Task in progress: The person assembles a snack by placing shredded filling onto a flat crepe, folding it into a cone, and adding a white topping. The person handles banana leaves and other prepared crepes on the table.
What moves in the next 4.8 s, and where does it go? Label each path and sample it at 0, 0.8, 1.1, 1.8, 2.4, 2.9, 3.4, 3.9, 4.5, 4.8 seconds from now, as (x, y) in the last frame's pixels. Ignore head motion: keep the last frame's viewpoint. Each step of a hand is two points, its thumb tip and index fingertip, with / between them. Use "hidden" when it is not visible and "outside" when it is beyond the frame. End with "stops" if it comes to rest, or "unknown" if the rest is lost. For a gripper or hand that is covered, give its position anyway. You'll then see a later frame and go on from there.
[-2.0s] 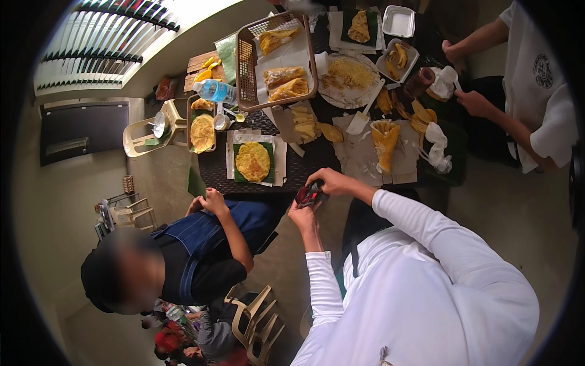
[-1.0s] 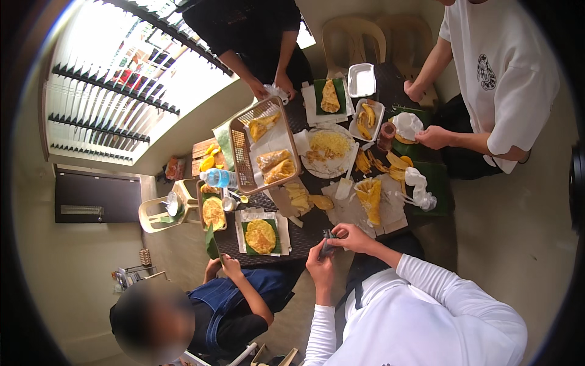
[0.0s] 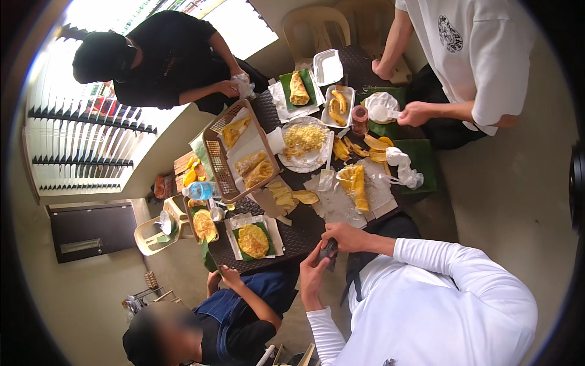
small black and red device: (329, 251) (297, 234) stops
white measuring cup: (216, 213) (216, 213) (216, 213) (216, 213) (216, 213) (216, 213) (216, 213) (216, 213) (213, 202) (217, 200)
left hand: (329, 258)/(323, 243) (315, 241)/(302, 235) (306, 237)/(298, 232) (289, 230)/(290, 213) (329, 262)/(328, 261) (325, 256)/(326, 252) (303, 243)/(299, 240) (308, 233)/(305, 229) (217, 204)/(215, 205) (220, 201)/(217, 204)
right hand: (333, 248)/(323, 245) (357, 217)/(347, 214) (405, 191)/(398, 188) (344, 231)/(326, 216) (364, 211)/(359, 213) (399, 181)/(394, 187) (395, 177)/(391, 183) (381, 183)/(377, 186) (419, 202)/(416, 203) (427, 211)/(424, 211)

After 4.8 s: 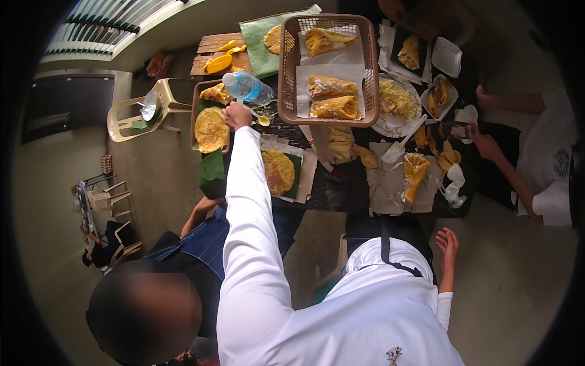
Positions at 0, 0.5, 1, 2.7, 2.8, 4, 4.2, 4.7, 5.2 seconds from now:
white measuring cup: (240, 104) (265, 138) (352, 196) (354, 178) (354, 178) (359, 176) stops
left hand: (244, 107)/(237, 108) (255, 125)/(249, 131) (373, 196)/(373, 184) (355, 198)/(357, 183) (355, 198)/(357, 183) (355, 176)/(355, 165) stops
right hand: (449, 231)/(444, 228) (444, 221)/(439, 219) (421, 191)/(414, 190) (371, 192)/(371, 189) (370, 193)/(370, 190) (366, 200)/(365, 196) (365, 200)/(364, 195) (382, 196)/(379, 195) (387, 197)/(385, 196)

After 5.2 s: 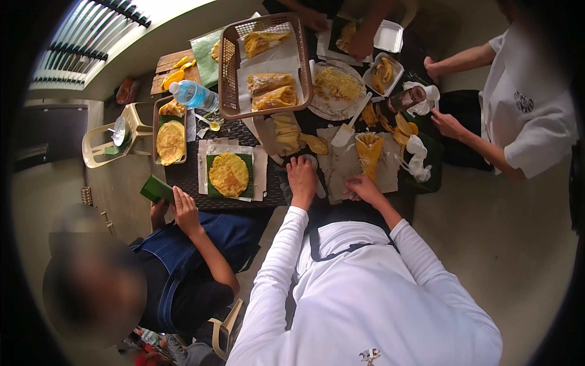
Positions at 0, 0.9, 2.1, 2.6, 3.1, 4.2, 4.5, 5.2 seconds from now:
right hand: (347, 182)/(345, 183) (367, 181)/(363, 181) (315, 181)/(318, 178) (322, 181)/(321, 179) (325, 182)/(320, 180) (373, 189)/(370, 187) (388, 179)/(385, 179) (388, 191)/(384, 189)

